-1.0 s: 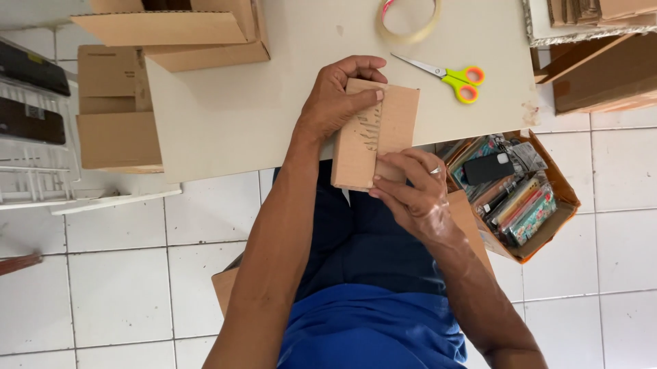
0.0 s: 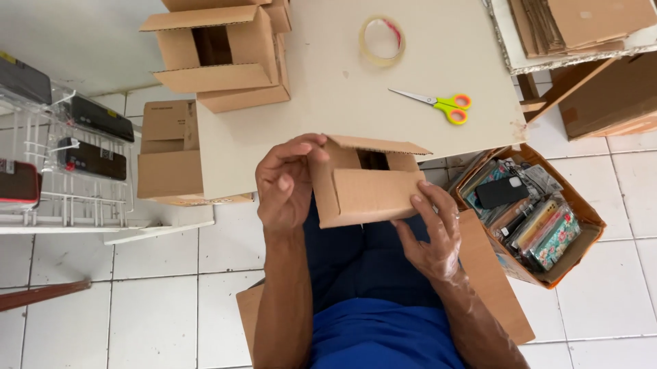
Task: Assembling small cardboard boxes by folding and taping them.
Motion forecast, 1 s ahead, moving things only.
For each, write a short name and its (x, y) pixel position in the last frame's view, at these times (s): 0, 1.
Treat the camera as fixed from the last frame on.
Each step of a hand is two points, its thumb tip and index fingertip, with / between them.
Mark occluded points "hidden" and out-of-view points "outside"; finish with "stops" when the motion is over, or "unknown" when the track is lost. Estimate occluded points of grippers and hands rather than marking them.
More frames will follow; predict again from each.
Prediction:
small brown cardboard box: (370, 181) (355, 212)
left hand: (289, 180)/(310, 147) (322, 246)/(312, 220)
right hand: (392, 218)/(413, 194) (421, 196)/(391, 179)

